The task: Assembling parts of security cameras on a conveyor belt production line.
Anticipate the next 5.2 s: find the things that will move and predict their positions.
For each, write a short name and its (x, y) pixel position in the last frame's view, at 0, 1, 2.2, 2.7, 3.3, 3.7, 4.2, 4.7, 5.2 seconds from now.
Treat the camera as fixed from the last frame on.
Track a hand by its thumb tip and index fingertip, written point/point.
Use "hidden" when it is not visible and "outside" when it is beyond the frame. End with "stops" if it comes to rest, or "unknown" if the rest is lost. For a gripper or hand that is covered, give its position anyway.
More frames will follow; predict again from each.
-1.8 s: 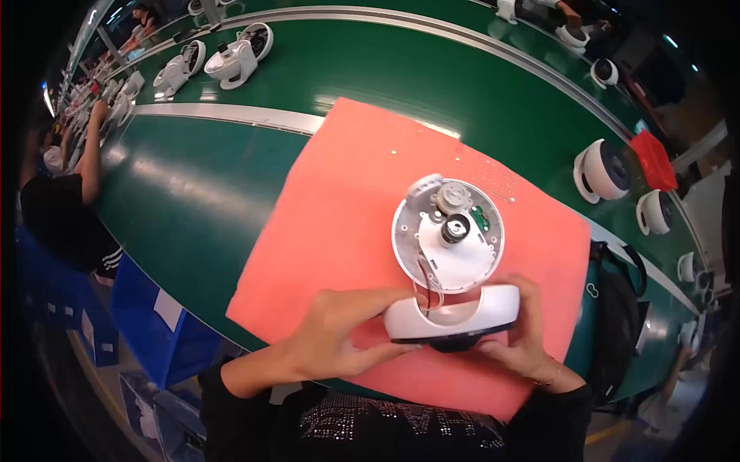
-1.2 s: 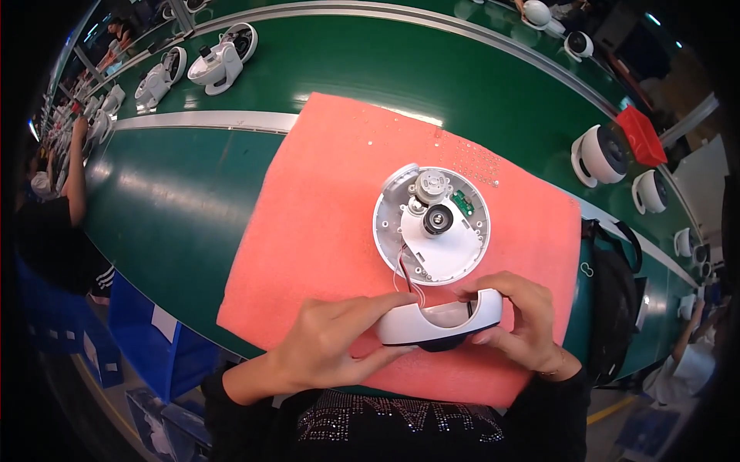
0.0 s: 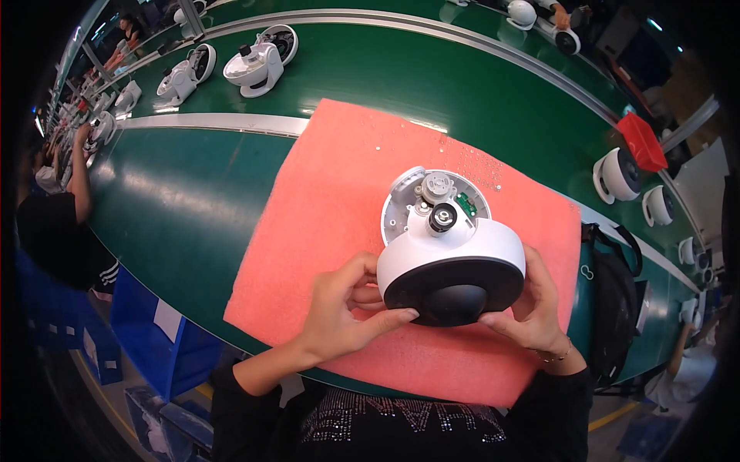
white camera front cover with black face: (451, 277) (413, 298) (405, 350) (398, 358) (394, 369) (382, 397) (366, 414) (332, 406) (281, 392)
left hand: (412, 315)/(397, 278) (374, 309)/(370, 255) (351, 352)/(357, 318) (358, 374)/(346, 333) (349, 385)/(335, 349) (324, 396)/(324, 365) (315, 411)/(309, 364) (295, 415)/(278, 360) (243, 408)/(225, 330)
right hand: (476, 330)/(497, 237) (435, 374)/(474, 285) (432, 379)/(440, 333) (420, 381)/(442, 324) (410, 393)/(439, 335) (390, 426)/(423, 377) (368, 449)/(398, 409) (354, 448)/(365, 383) (332, 451)/(329, 352)

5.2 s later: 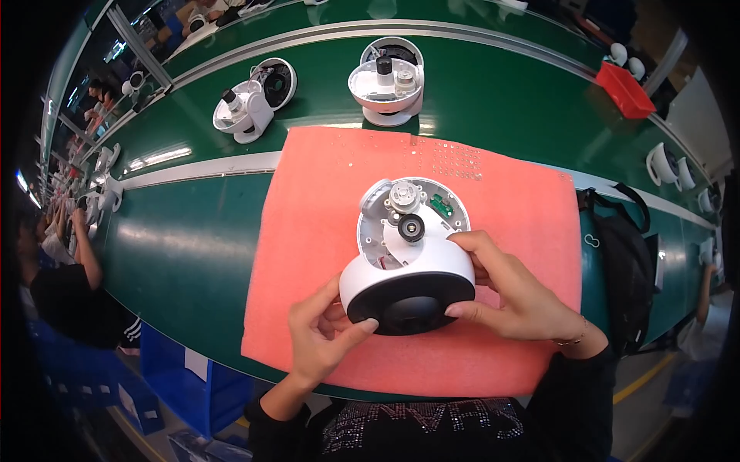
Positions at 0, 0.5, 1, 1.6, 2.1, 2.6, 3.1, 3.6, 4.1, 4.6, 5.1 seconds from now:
white camera front cover with black face: (408, 291) (377, 299) (323, 311) (303, 311) (282, 307) (242, 291) (236, 253) (234, 234) (211, 232) (199, 228) (168, 230)
left hand: (374, 323)/(355, 268) (339, 328)/(323, 277) (299, 329)/(303, 282) (284, 326)/(270, 285) (267, 327)/(244, 291) (226, 318)/(223, 273) (224, 287)/(228, 271) (222, 267)/(222, 270) (197, 257)/(203, 275) (186, 249)/(189, 266) (168, 245)/(179, 265)
right hand: (449, 316)/(440, 247) (415, 338)/(411, 243) (344, 374)/(331, 283) (324, 353)/(308, 296) (303, 336)/(296, 278) (255, 347)/(237, 267) (240, 293)/(236, 215) (229, 215)/(248, 204) (206, 183)/(252, 198) (198, 192)/(229, 185) (167, 250)/(153, 226)

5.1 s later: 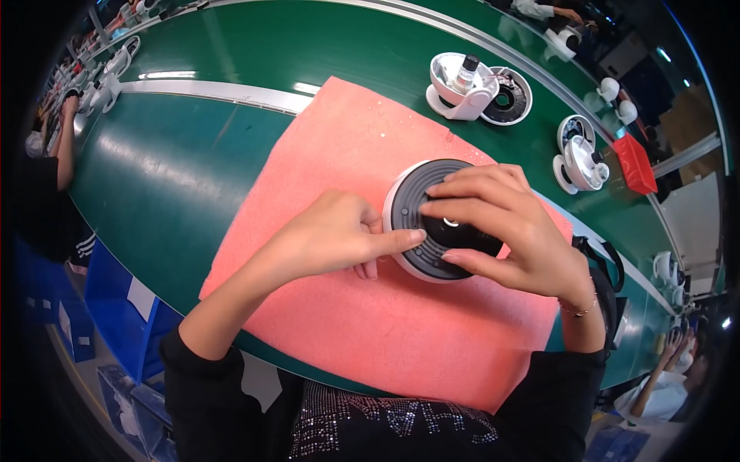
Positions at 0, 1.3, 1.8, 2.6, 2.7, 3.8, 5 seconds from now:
white camera front cover with black face: (442, 221) (293, 177) (225, 213) (180, 111) (174, 106) (126, 109) (126, 109)
white camera body with lens and motor: hidden (324, 133) (287, 155) (217, 134) (212, 126) (146, 124) (146, 124)
white camera front cover with black face: (575, 131) (575, 131) (575, 131) (575, 131) (575, 131) (596, 95) (298, 199)
white camera body with lens and motor: (583, 165) (583, 165) (583, 165) (583, 165) (583, 165) (611, 134) (390, 163)
open white camera with wired cover: (476, 89) (476, 89) (476, 89) (476, 89) (476, 89) (505, 89) (190, 144)
left hand: (422, 239)/(373, 261) (298, 257)/(261, 113) (255, 263)/(227, 130) (157, 126)/(184, 116) (148, 119)/(174, 111) (492, 83)/(493, 80) (143, 227)/(170, 202)
right hand: (458, 252)/(440, 209) (341, 238)/(381, 101) (298, 308)/(325, 99) (497, 94)/(502, 107) (544, 107)/(551, 125) (611, 149)/(600, 152) (454, 166)/(418, 150)

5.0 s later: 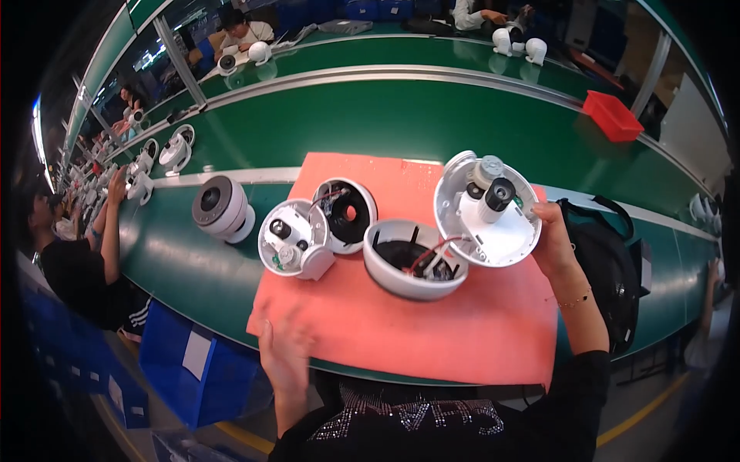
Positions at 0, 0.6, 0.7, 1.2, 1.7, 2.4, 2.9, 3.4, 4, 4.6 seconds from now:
white camera front cover with black face: (414, 260) (377, 330) (355, 329) (334, 342) (332, 360) (357, 349) (424, 365) (427, 372) (420, 385) (434, 398)
white camera body with lens and motor: (488, 211) (443, 263) (438, 261) (434, 282) (421, 297) stops
left hand: (262, 317)/(280, 289) (330, 311)/(388, 299) (308, 326)/(357, 296) (309, 376)/(325, 300) (334, 405)/(322, 307) (328, 377)/(322, 297) (394, 396)/(383, 344) (399, 404)/(393, 351) (385, 392)/(371, 372) (369, 394)/(370, 394)
right hand: (535, 199)/(503, 197) (494, 233)/(464, 231) (489, 233)/(462, 233) (470, 278)/(461, 265) (352, 385)/(313, 361) (402, 412)/(364, 364) (462, 409)/(467, 342) (459, 413)/(466, 350) (450, 396)/(453, 369) (474, 404)/(455, 362)

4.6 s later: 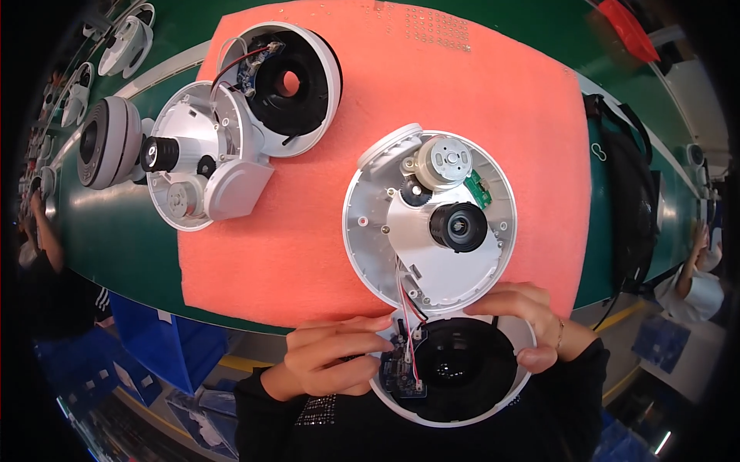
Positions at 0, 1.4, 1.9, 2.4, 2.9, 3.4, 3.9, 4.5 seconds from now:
white camera front cover with black face: (451, 367) (449, 343) (441, 338) (448, 324) (450, 320) (458, 324) (430, 326) (436, 333)
left hand: (366, 353)/(369, 359) (406, 352)/(386, 335) (391, 345)/(395, 316) (405, 335)/(402, 307) (418, 340)/(396, 304) (425, 348)/(405, 305) (398, 353)/(357, 308) (394, 341)/(391, 312)
right hand: (493, 358)/(473, 308) (466, 358)/(478, 305) (479, 374)/(480, 310) (471, 356)/(484, 309) (462, 347)/(485, 291) (483, 363)/(499, 276) (468, 358)/(486, 302) (469, 365)/(474, 319)

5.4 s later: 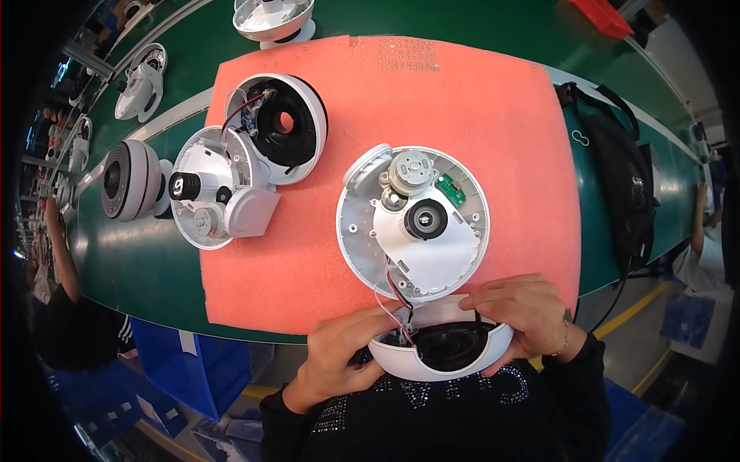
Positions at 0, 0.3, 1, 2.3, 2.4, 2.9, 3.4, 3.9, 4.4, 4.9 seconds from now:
white camera front cover with black face: (441, 342) (437, 343) (428, 336) (459, 338) (456, 339) (447, 350) (441, 343) (443, 335) (444, 336) (454, 314)
left hand: (397, 348)/(393, 316) (403, 360)/(390, 324) (393, 364)/(356, 319) (428, 357)/(392, 332) (425, 355)/(389, 331) (403, 353)/(391, 330) (404, 356)/(390, 326) (404, 347)/(394, 323) (414, 359)/(381, 320) (417, 354)/(382, 294)
right hand: (467, 380)/(482, 314) (470, 382)/(475, 313) (469, 351)/(463, 291) (469, 354)/(513, 280) (469, 361)/(513, 286) (476, 382)/(482, 322) (478, 367)/(476, 320) (471, 363)/(478, 317) (461, 374)/(483, 290) (493, 337)/(490, 250)

